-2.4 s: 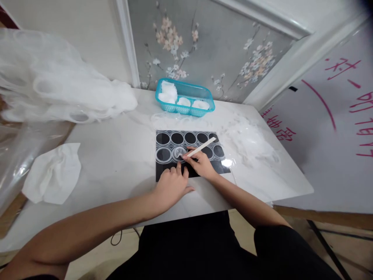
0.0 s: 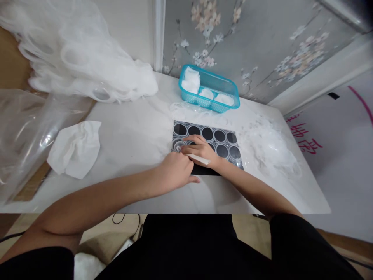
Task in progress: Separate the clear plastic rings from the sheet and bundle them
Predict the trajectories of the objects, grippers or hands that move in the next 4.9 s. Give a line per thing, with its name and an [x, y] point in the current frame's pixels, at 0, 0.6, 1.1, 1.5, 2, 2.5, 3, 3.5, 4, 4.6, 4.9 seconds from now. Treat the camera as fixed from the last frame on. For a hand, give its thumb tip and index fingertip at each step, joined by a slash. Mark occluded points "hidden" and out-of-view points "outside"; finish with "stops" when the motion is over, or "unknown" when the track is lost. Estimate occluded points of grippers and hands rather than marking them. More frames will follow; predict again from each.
white craft knife: [196, 158] [311, 124] [206, 140] [197, 136] [211, 121] [270, 129] [197, 123] [193, 126] [226, 98] [222, 143] [218, 146]
left hand: [200, 181]/[184, 170] [193, 182]/[182, 165] [189, 180]/[179, 159] [192, 181]/[180, 160] [191, 169]/[179, 162] [182, 161]/[172, 155] [181, 159]/[174, 141] [182, 159]/[175, 142] [183, 159]/[176, 145] [177, 142]/[175, 140] [181, 136]/[179, 136]
right hand: [184, 155]/[178, 156] [278, 118]/[272, 119] [190, 148]/[186, 149] [182, 146]/[181, 148] [207, 119]/[201, 120] [242, 128]/[238, 128] [182, 131]/[181, 133] [180, 134]/[179, 135] [208, 99]/[204, 101] [209, 156]/[206, 156] [207, 155]/[204, 157]

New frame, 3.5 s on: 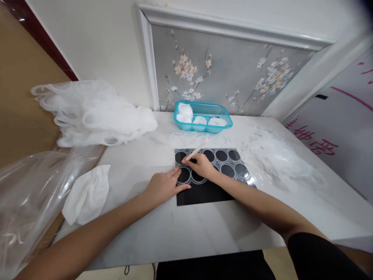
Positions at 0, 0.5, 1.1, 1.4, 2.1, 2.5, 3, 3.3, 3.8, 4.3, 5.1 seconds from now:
white craft knife: [194, 152] [217, 122] [225, 164] [223, 168] [224, 168] [225, 168] stops
clear plastic ring: hidden hidden hidden hidden hidden hidden hidden hidden [210, 111] [250, 129] [260, 134]
left hand: [189, 187]/[180, 170] [190, 188]/[181, 173] [181, 170]/[180, 168] [184, 163]/[183, 163] [186, 162]/[182, 161] [170, 145]/[169, 153] [174, 147]/[170, 153] [162, 141]/[159, 146] [169, 93]/[205, 106] unknown
right hand: [183, 162]/[182, 162] [202, 126]/[199, 129] [215, 180]/[213, 181] stops

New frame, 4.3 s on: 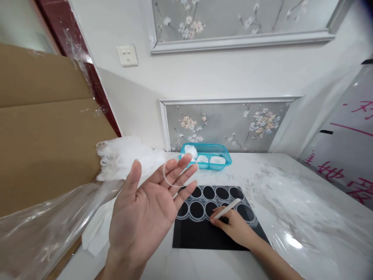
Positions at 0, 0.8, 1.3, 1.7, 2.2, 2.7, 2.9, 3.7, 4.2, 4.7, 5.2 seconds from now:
white craft knife: [226, 209] [226, 209] [227, 209] [226, 209] [220, 192] [205, 188] [206, 187] [239, 156] [224, 187] [222, 189] [217, 192]
clear plastic ring: [180, 171] [182, 173] [182, 175] [180, 177] [176, 182] [183, 201] [183, 199] [182, 200] [196, 203] stops
left hand: [138, 161]/[172, 164] [139, 164]/[176, 159] [141, 165]/[176, 162] [144, 166]/[174, 172] [169, 169]/[178, 162] [202, 231]/[189, 186] [202, 231]/[189, 185] [202, 232]/[191, 184] [213, 245]/[212, 202] [212, 243]/[211, 204] [211, 244]/[210, 205]
right hand: [212, 218]/[210, 222] [212, 218]/[210, 221] [212, 218]/[210, 221] [212, 218]/[210, 220] [205, 200]/[204, 204] [197, 192]/[197, 195] [197, 193]/[197, 195] [224, 162]/[220, 161] [211, 193]/[210, 195] stops

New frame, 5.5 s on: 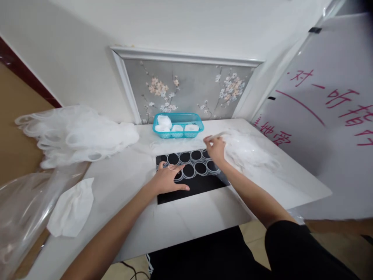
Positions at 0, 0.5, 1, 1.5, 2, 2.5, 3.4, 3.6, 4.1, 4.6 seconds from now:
white craft knife: [214, 138] [203, 153] [219, 135] [232, 142] [212, 152] [214, 149] [235, 130] [241, 124] [221, 121] [210, 129]
clear plastic sheet of rings: [187, 164] [188, 164] [188, 164] [190, 164] [190, 163] [189, 164] [189, 164] [194, 161] stops
clear plastic ring: [174, 168] [190, 165] [191, 164] [197, 162] [201, 161] [201, 161] hidden hidden [184, 127] [181, 136]
clear plastic ring: hidden hidden hidden hidden hidden hidden hidden hidden [201, 137] [195, 148]
left hand: [189, 189]/[185, 165] [203, 188]/[199, 166] [203, 191]/[200, 165] [212, 187]/[208, 160] [217, 184]/[210, 161] [215, 186]/[213, 161] [214, 180]/[212, 156] [210, 156]/[206, 137] [186, 132]/[188, 122] [189, 144]/[188, 138]
right hand: [206, 138]/[204, 140] [197, 157]/[196, 157] [213, 139]/[210, 139] [221, 141]/[216, 143] [207, 152]/[204, 153] [207, 153]/[205, 155] unknown

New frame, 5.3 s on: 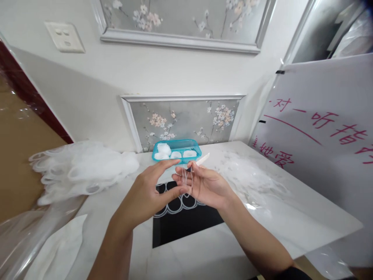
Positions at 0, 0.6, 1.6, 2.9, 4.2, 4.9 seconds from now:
white craft knife: [199, 162] [203, 162] [207, 163] [174, 192] [187, 189] [185, 200]
clear plastic ring: [185, 180] [184, 177] [189, 170] hidden hidden hidden
clear plastic ring: [191, 182] [189, 178] [191, 171] hidden hidden hidden
left hand: [182, 188]/[181, 162] [184, 182]/[183, 156] [190, 175]/[187, 178] [165, 245]/[156, 235] [162, 230]/[161, 224] [159, 204]/[154, 212]
right hand: [194, 164]/[189, 167] [194, 163]/[189, 165] [197, 160]/[192, 162] [164, 212]/[164, 212] [176, 201]/[178, 202] [178, 222]/[180, 225]

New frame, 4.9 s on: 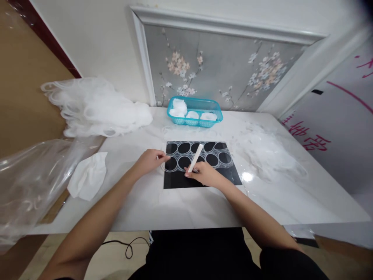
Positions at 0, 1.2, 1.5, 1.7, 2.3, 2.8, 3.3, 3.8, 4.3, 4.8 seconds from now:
white craft knife: [195, 159] [199, 154] [199, 154] [199, 155] [191, 166] [216, 155] [216, 156] [208, 171] [241, 124] [248, 146]
clear plastic sheet of rings: [198, 156] [197, 156] [197, 155] [197, 156] [196, 155] [197, 155] [198, 155] [198, 154] [198, 155] [219, 156]
left hand: [170, 157]/[165, 162] [180, 179]/[172, 185] [181, 182]/[180, 179] [181, 181]/[181, 177] [180, 181]/[170, 184] [189, 180]/[184, 181] [195, 179]/[190, 178] [195, 179]/[188, 180] [193, 178]/[185, 181] [224, 160]/[219, 164]
right hand: [186, 175]/[187, 177] [185, 167]/[185, 165] [186, 166]/[185, 166] [186, 167]/[185, 168] [192, 159]/[189, 160] [205, 161]/[203, 162] [202, 166]/[200, 167] [201, 170]/[197, 169] [228, 125]/[224, 128] [235, 151]/[231, 152]

